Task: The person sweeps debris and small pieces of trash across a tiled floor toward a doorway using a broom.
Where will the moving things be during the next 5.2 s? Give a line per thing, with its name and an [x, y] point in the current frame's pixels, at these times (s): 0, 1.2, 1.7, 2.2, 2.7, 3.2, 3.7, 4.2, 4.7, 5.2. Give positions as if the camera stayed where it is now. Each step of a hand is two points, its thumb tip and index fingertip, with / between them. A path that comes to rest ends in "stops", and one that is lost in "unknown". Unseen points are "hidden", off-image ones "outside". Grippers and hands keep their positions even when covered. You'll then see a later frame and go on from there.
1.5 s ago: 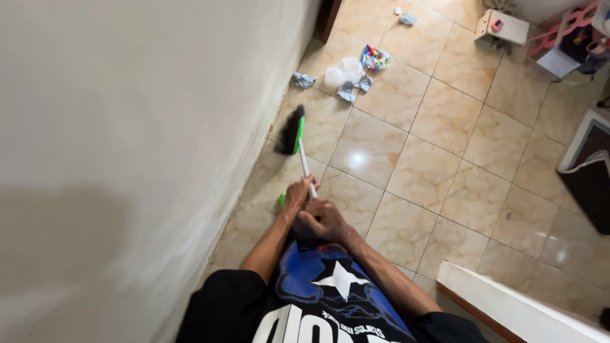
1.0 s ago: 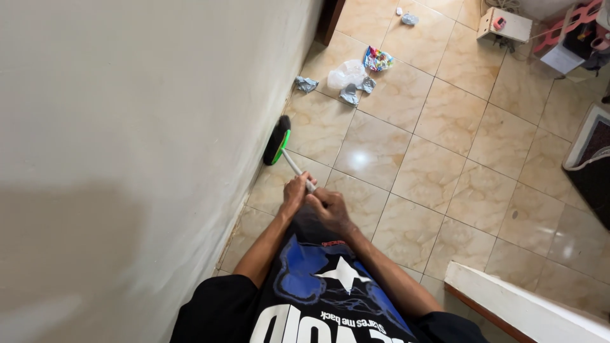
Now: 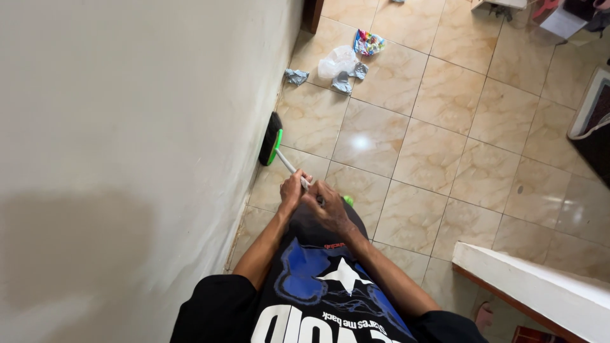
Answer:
green broom with black bristles: [282, 157] [364, 92] [403, 76] [383, 91] [380, 101] [370, 142] [368, 198] [366, 163] [380, 149] [397, 160]
translucent white plastic bag: [336, 63] [357, 40] [375, 42] stops
crumpled gray wrapper: [341, 83] [341, 83] [366, 49] [394, 60] stops
crumpled gray wrapper: [359, 71] [359, 71] [380, 41] [403, 51] stops
left hand: [312, 176]/[306, 179] [379, 128]/[371, 128] [408, 107]/[395, 104] [399, 118]/[386, 114] [396, 130]/[383, 127] [386, 155]/[371, 149] [391, 182]/[376, 182] [393, 179]/[381, 175] [388, 164]/[390, 160] [405, 157]/[411, 159]
right hand: [305, 196]/[314, 197] [383, 140]/[395, 152] [399, 123]/[411, 132] [413, 119]/[418, 129] [409, 142]/[418, 148] [407, 191]/[410, 191] [415, 204]/[428, 205] [411, 221]/[424, 218] [416, 198]/[427, 198] [455, 165]/[466, 170]

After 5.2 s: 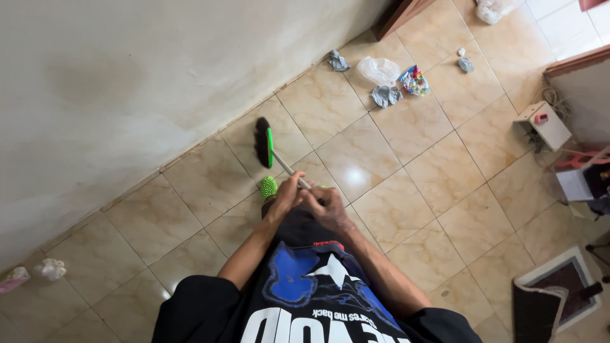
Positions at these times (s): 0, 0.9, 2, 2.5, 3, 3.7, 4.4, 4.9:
green broom with black bristles: [280, 161] [309, 179] [270, 207] [222, 249] [249, 214] [219, 194] [209, 172] [243, 127]
left hand: [300, 173]/[306, 180] [338, 199]/[330, 189] [298, 222]/[288, 212] [265, 244]/[255, 239] [284, 219]/[276, 212] [263, 196]/[255, 191] [252, 182]/[244, 177] [280, 154]/[274, 142]
right hand: [303, 194]/[309, 206] [341, 208]/[352, 219] [269, 273]/[282, 276] [246, 305]/[263, 304] [252, 277]/[267, 275] [233, 246]/[244, 248] [215, 214]/[231, 220] [267, 157]/[280, 167]

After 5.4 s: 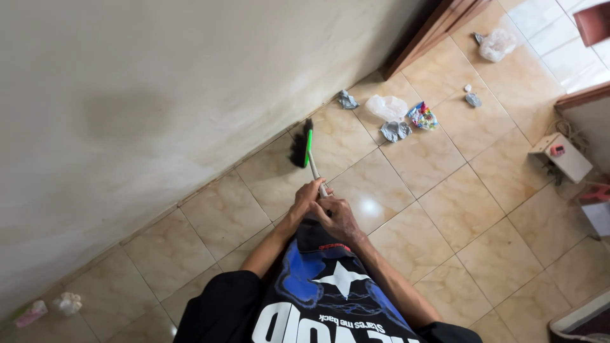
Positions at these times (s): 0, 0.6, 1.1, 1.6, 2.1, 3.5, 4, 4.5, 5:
green broom with black bristles: [312, 159] [298, 152] [277, 149] [281, 138] [272, 140] [303, 93] [291, 97] [318, 89] [347, 118]
translucent white plastic bag: [386, 108] [386, 108] [386, 108] [386, 108] [386, 108] [340, 95] [319, 84] [308, 77] [308, 77]
crumpled gray wrapper: [347, 100] [347, 100] [347, 100] [347, 100] [347, 100] hidden [344, 97] [366, 111] [387, 99]
crumpled gray wrapper: [390, 131] [390, 131] [390, 131] [390, 131] [390, 131] [334, 109] [344, 115] [344, 115] [372, 108]
crumpled gray wrapper: [403, 130] [403, 130] [403, 130] [403, 130] [403, 130] [349, 97] [360, 78] [381, 89] [387, 97]
left hand: [325, 182]/[327, 183] [314, 186]/[311, 174] [295, 182]/[296, 172] [296, 177]/[296, 164] [288, 170]/[285, 162] [284, 125]/[289, 113] [294, 138]/[292, 131] [304, 139]/[303, 129] [323, 151]/[324, 158]
right hand: [313, 205]/[321, 213] [294, 187]/[300, 199] [284, 185]/[286, 196] [288, 180]/[294, 190] [281, 185]/[284, 174] [255, 97]/[257, 114] [266, 102]/[270, 122] [273, 112]/[272, 130] [305, 138]/[303, 149]

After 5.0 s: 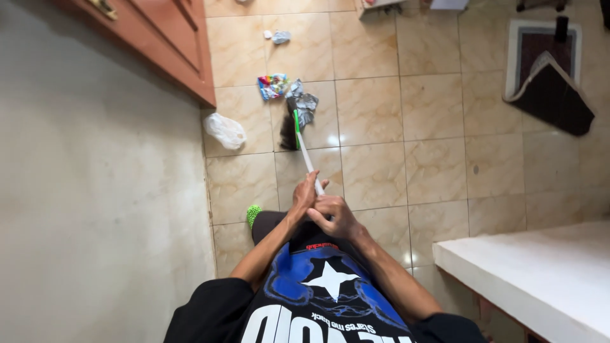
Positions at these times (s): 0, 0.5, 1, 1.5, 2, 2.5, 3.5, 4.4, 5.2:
green broom with black bristles: [302, 145] [349, 152] [294, 70] [340, 113] [356, 72] [396, 55] [365, 11] [316, 65] [286, 83]
translucent white plastic bag: [225, 131] [225, 131] [225, 131] [225, 131] [225, 131] [225, 131] [225, 131] [274, 54] outside
colorful snack wrapper: [273, 87] [273, 87] [253, 57] [231, 57] stops
crumpled gray wrapper: [307, 102] [313, 72] [286, 20] outside stops
crumpled gray wrapper: [304, 116] [314, 89] [282, 34] [274, 29] stops
crumpled gray wrapper: [295, 91] [295, 91] [281, 36] [267, 18] stops
small crumpled gray wrapper: [281, 37] [281, 37] [281, 37] [210, 3] outside stops
left hand: [315, 175]/[320, 174] [342, 180]/[344, 171] [304, 125]/[303, 113] [327, 145]/[329, 139] [361, 128]/[363, 116] [384, 96]/[380, 91] [380, 62]/[376, 57] [341, 89]/[339, 91] [320, 79]/[313, 86]
right hand: [311, 210]/[318, 216] [329, 165]/[334, 178] [301, 121]/[303, 135] [303, 115]/[304, 129] [380, 107]/[374, 123] [400, 58]/[400, 72] [405, 52]/[405, 59] [353, 102]/[364, 101] [327, 71]/[340, 68]

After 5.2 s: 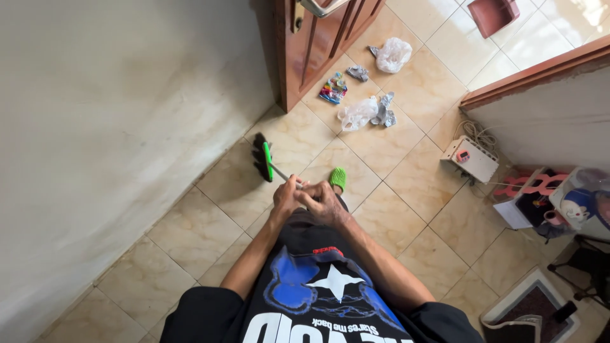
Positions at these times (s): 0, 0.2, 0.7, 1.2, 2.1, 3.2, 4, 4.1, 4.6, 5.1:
green broom with black bristles: [274, 167] [314, 150] [390, 95] [406, 101] [406, 113] [404, 64] [288, 97] [276, 97] [251, 94] [247, 102]
translucent white plastic bag: [357, 114] [357, 114] [454, 55] [473, 32] [473, 32] outside outside stops
colorful snack wrapper: [334, 89] [334, 89] [426, 9] [373, 29] stops
crumpled gray wrapper: [387, 116] [387, 116] [387, 116] [387, 116] [387, 116] [489, 8] outside stops
crumpled gray wrapper: [378, 120] [378, 120] [378, 120] [378, 120] [378, 120] [450, 31] [375, 19] stops
crumpled gray wrapper: [386, 100] [386, 100] [481, 49] [502, 25] [502, 25] [492, 32] [407, 26] stops
small crumpled gray wrapper: [357, 72] [357, 72] [399, 36] [346, 57] [346, 57] [346, 57] [346, 57] [346, 57] [346, 57] hidden
bunched white plastic bag: [393, 54] [393, 54] [442, 25] [378, 51] stops
reddish-brown wooden door: [319, 43] [319, 43] [319, 43] [319, 43] [319, 43] [319, 43] [319, 43] outside outside [279, 11]
left hand: [309, 187]/[300, 185] [335, 170]/[331, 165] [391, 140]/[383, 134] [407, 132]/[398, 127] [398, 141]/[397, 140] [400, 120]/[397, 109] [252, 24]/[234, 11] [249, 14]/[234, 2] [247, 5]/outside [258, 26]/[252, 20]
right hand: [297, 197]/[311, 205] [319, 173]/[326, 181] [378, 162]/[385, 169] [398, 122]/[399, 130] [431, 124]/[422, 135] [417, 119]/[417, 136] [289, 13]/[295, 8] [273, 9]/[282, 2] [260, 15]/[271, 0] [262, 26]/[276, 8]

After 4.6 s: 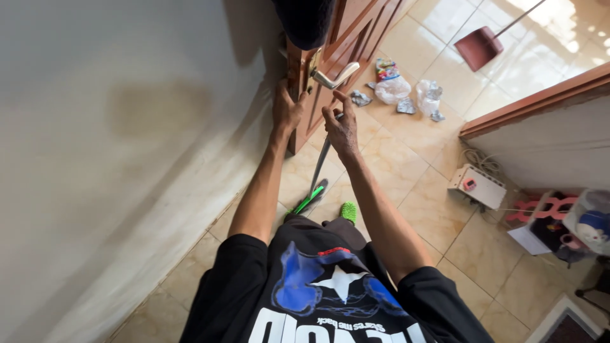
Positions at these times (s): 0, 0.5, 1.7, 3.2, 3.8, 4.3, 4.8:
green broom with black bristles: [315, 178] [312, 185] [368, 216] [399, 253] [303, 325] outside outside
reddish-brown wooden door: [338, 62] [325, 85] [421, 98] [460, 114] [442, 177] stops
left hand: [306, 93]/[290, 80] [322, 117]/[313, 109] [396, 185]/[408, 170] [388, 227]/[397, 200] [329, 341]/[329, 336] outside outside
right hand: [325, 109]/[334, 93] [326, 118]/[339, 100] [413, 174]/[433, 165] [431, 222]/[428, 236] outside outside outside

